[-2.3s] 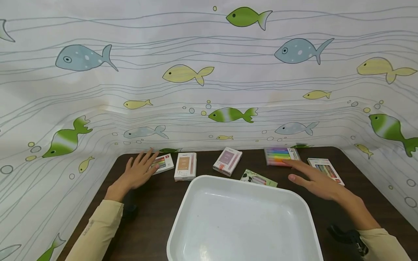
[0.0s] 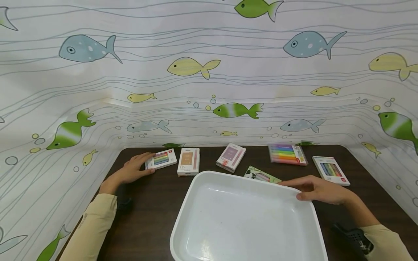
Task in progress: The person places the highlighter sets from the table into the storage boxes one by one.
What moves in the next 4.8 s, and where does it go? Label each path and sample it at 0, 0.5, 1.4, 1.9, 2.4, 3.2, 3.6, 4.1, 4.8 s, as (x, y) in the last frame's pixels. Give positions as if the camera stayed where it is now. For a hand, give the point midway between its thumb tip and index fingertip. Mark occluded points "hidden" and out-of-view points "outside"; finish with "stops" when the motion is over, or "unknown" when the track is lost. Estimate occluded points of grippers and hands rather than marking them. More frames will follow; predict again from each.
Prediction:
white box of multicolored highlighters: (161, 159) (162, 161) (159, 160) (160, 160) (159, 158) (166, 159) (167, 160) (172, 161) (181, 163)
left hand: (150, 164) (151, 165) (147, 162) (149, 161) (147, 161) (153, 161) (154, 163) (159, 164) (168, 166)

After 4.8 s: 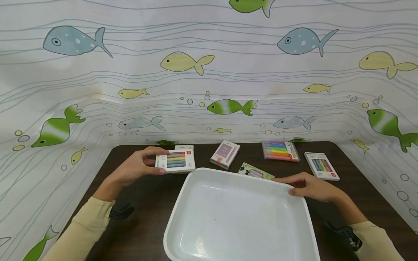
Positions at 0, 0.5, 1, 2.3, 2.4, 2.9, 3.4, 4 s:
white box of multicolored highlighters: (175, 161) (179, 163) (186, 170) (213, 197) (215, 198) (210, 203) stops
left hand: (162, 164) (166, 166) (173, 172) (202, 196) (204, 197) (200, 187) (190, 169) (181, 163)

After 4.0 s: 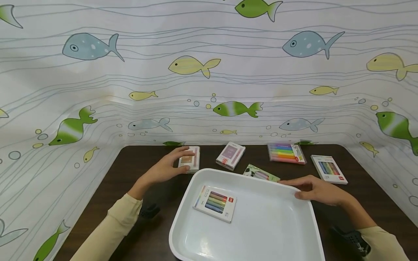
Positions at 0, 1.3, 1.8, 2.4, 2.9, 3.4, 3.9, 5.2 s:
white highlighter box with tan panel: (189, 159) (191, 158) (191, 157) (189, 158) (189, 158) (186, 156) (186, 154) (203, 154)
left hand: (188, 163) (192, 165) (193, 165) (189, 165) (188, 164) (184, 159) (183, 155) (198, 161)

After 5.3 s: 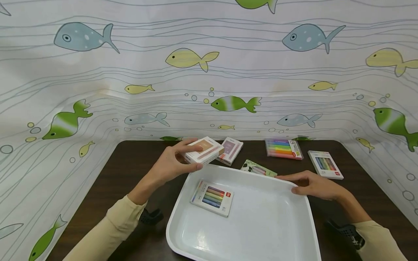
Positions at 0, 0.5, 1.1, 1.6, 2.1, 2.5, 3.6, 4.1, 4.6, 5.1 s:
white highlighter box with tan panel: (204, 152) (212, 163) (217, 176) (221, 188) (222, 213) (220, 224) (206, 228) stops
left hand: (197, 158) (203, 170) (206, 183) (210, 197) (209, 221) (207, 231) (205, 217) (208, 187) (198, 166) (192, 162)

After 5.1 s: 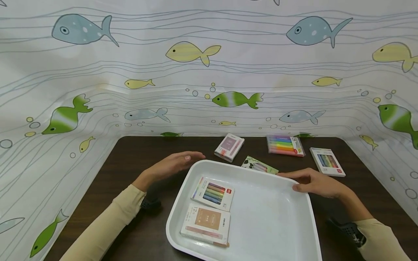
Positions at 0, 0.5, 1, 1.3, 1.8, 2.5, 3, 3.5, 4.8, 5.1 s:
left hand: (193, 159) (194, 166) stops
right hand: (285, 183) (285, 183) (285, 183) (285, 183) (285, 183) (287, 171) (289, 154) (286, 148) (282, 148) (282, 149)

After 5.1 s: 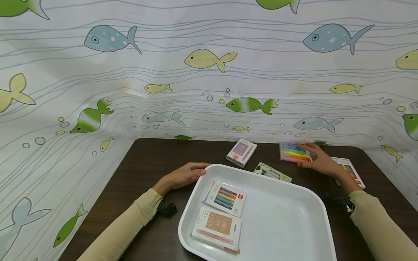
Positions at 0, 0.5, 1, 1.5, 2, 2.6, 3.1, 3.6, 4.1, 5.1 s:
clear pack of rainbow highlighters: (298, 152) (297, 153) (297, 151) (293, 149) (282, 152) (272, 156) (269, 163) (269, 180) (271, 197) (262, 234)
right hand: (296, 155) (296, 157) (296, 157) (296, 155) (286, 157) (276, 162) (274, 170) (274, 185) (276, 200) (270, 240)

